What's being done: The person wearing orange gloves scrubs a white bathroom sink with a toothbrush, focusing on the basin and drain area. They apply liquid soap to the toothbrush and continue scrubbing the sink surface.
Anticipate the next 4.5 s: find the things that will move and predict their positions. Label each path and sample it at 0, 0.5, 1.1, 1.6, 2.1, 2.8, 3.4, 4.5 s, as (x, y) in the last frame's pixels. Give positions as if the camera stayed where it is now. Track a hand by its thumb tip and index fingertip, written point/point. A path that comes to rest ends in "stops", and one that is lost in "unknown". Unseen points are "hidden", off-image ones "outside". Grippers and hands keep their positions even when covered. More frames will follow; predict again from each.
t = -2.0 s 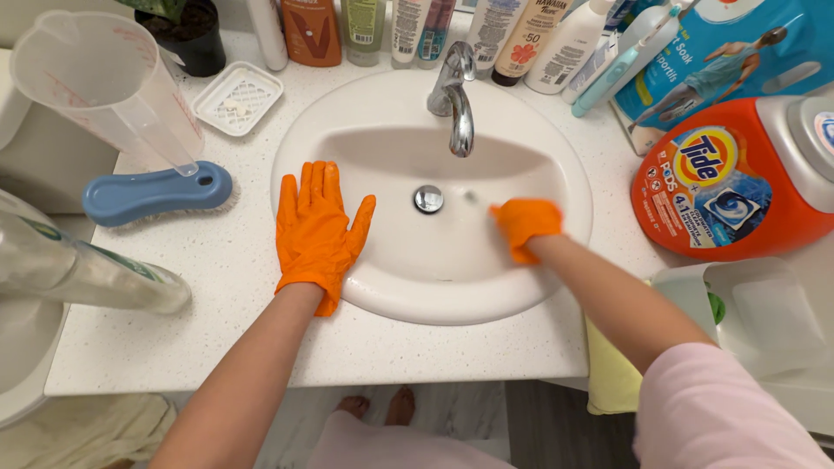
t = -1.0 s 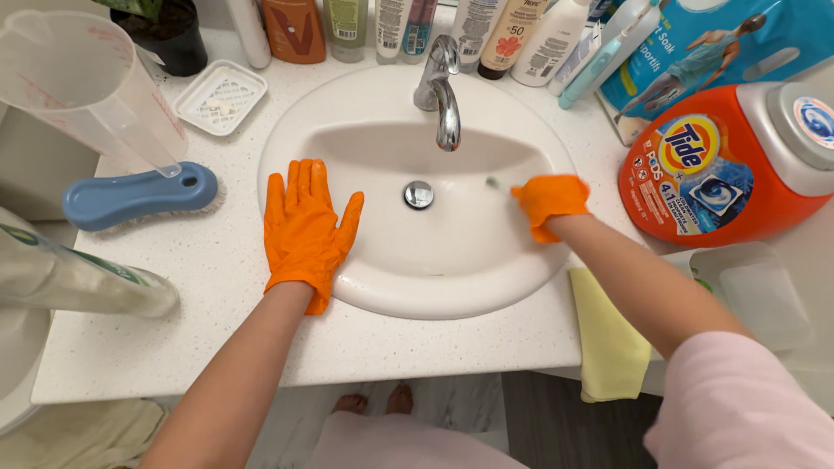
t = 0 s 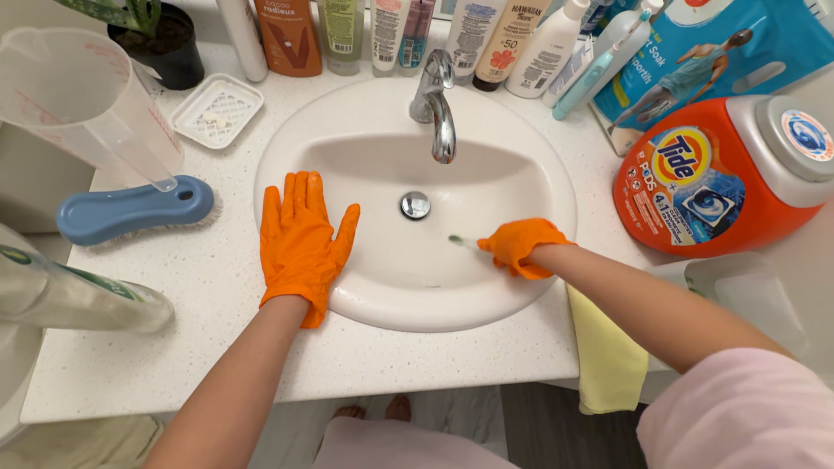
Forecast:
green and clear toothbrush: (470, 244) (497, 199) (500, 204) (501, 216) (493, 232) (505, 192) (534, 174) (517, 212)
right hand: (496, 259)/(507, 258) (501, 234)/(513, 235) (503, 238)/(516, 237) (510, 220)/(519, 229) (514, 240)/(526, 242) (497, 219)/(515, 235) (592, 194)/(554, 177) (536, 230)/(546, 215)

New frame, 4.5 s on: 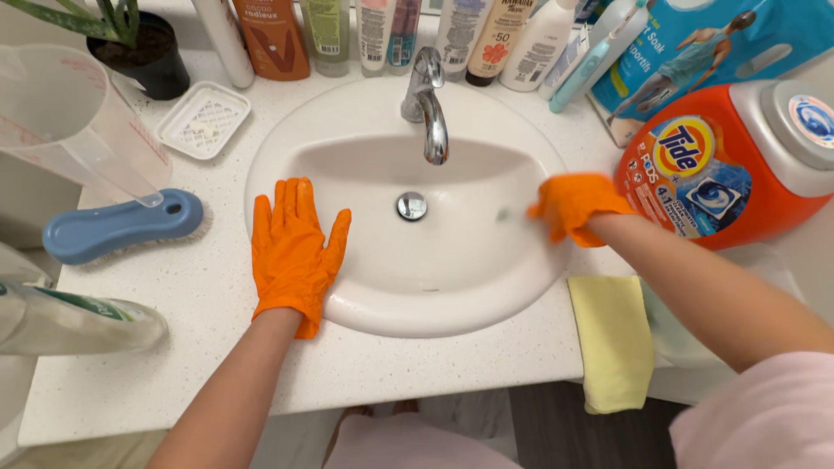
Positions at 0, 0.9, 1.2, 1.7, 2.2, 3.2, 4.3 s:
green and clear toothbrush: (519, 212) (530, 196) (534, 176) (532, 242) (500, 210) (392, 252) (432, 290)
left hand: (346, 214)/(303, 178) (345, 214)/(302, 177) (345, 215)/(303, 180) (344, 216)/(304, 183) (348, 217)/(305, 181) (335, 215)/(298, 179) (327, 211)/(294, 174)
right hand: (538, 231)/(548, 215) (554, 224)/(563, 207) (564, 212)/(571, 194) (591, 251)/(557, 231) (525, 251)/(515, 231) (421, 282)/(422, 268) (458, 307)/(476, 312)

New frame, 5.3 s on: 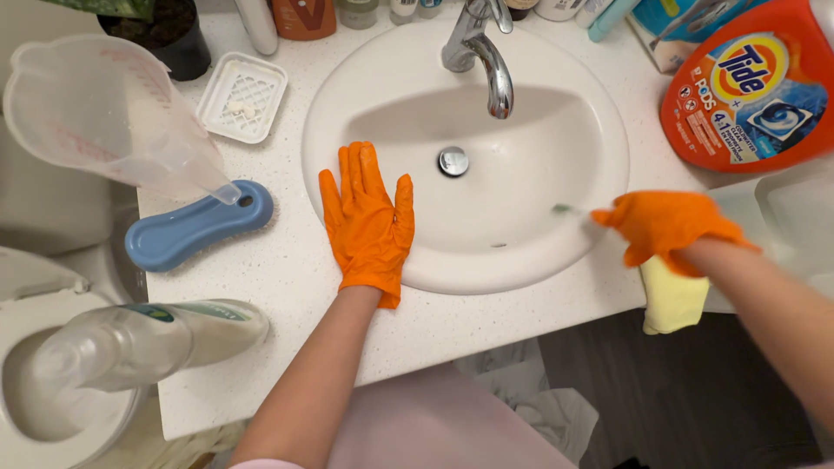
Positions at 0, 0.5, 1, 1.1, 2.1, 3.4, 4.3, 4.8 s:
green and clear toothbrush: (580, 212) (557, 215) (521, 208) (515, 218) (515, 231) (500, 218) (510, 226) (500, 246)
right hand: (590, 236)/(601, 236) (577, 207)/(602, 217) (551, 201)/(556, 194) (539, 203)/(551, 199) (540, 216)/(551, 213) (497, 202)/(502, 185) (536, 225)/(559, 238) (557, 242)/(541, 236)

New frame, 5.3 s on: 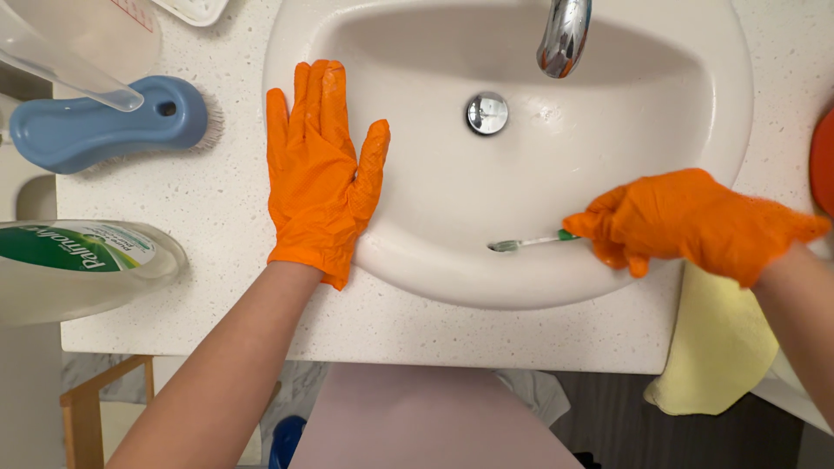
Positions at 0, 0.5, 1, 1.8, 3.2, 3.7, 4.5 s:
green and clear toothbrush: (540, 241) (509, 225) (509, 228) (530, 222) (533, 220) (523, 229) (518, 223)
right hand: (588, 243)/(590, 249) (525, 197)/(539, 180) (536, 202)/(550, 188) (561, 203)/(595, 201) (564, 200)/(594, 196) (545, 206)/(582, 205) (540, 215)/(535, 196)

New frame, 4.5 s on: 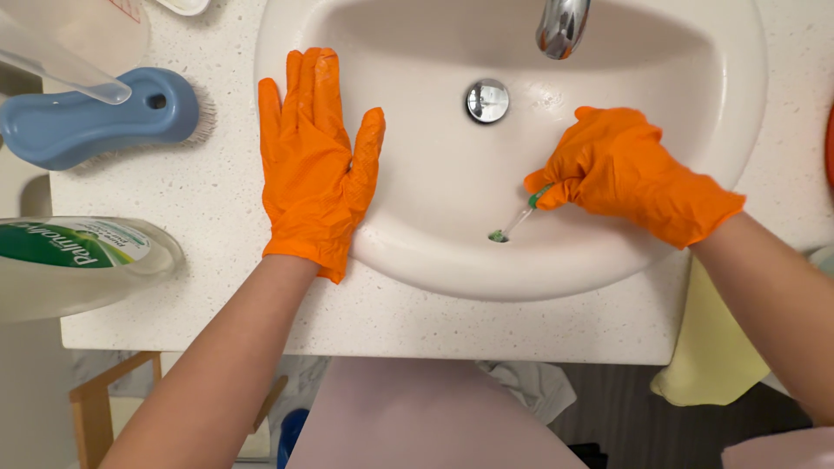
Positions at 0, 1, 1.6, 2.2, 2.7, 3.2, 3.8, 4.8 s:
green and clear toothbrush: (521, 216) (531, 216) (517, 220) (536, 198) (511, 218) (522, 216) (529, 214) (536, 179)
right hand: (543, 207)/(538, 188) (560, 192)/(595, 179) (544, 198)/(550, 189) (573, 174)/(579, 157) (527, 194)/(532, 176) (554, 200)/(576, 192) (556, 200)/(565, 180) (576, 147)/(555, 133)

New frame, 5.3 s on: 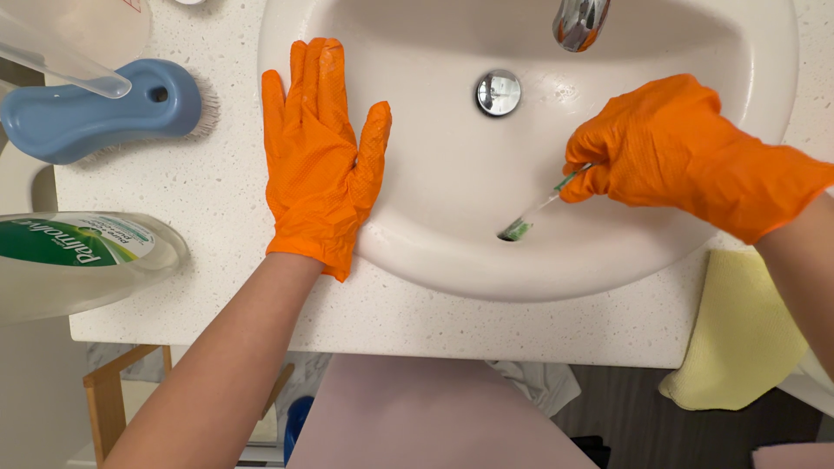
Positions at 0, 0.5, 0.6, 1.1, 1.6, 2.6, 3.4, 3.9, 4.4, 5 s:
green and clear toothbrush: (546, 202) (537, 183) (539, 199) (512, 231) (498, 236) (516, 115) (517, 117) (528, 96) (542, 91) (551, 99)
left hand: (385, 113)/(332, 43) (385, 112)/(330, 43) (385, 114)/(330, 45) (384, 114)/(329, 46) (384, 110)/(329, 40) (351, 112)/(298, 36) (361, 103)/(302, 29) unknown
right hand: (580, 191)/(583, 170) (567, 172)/(583, 150) (569, 188)/(580, 161) (563, 241)/(562, 223) (545, 266)/(539, 235) (533, 140)/(528, 120) (548, 130)/(536, 117) (544, 126)/(532, 116) (553, 127)/(541, 115) (565, 138)/(552, 130)

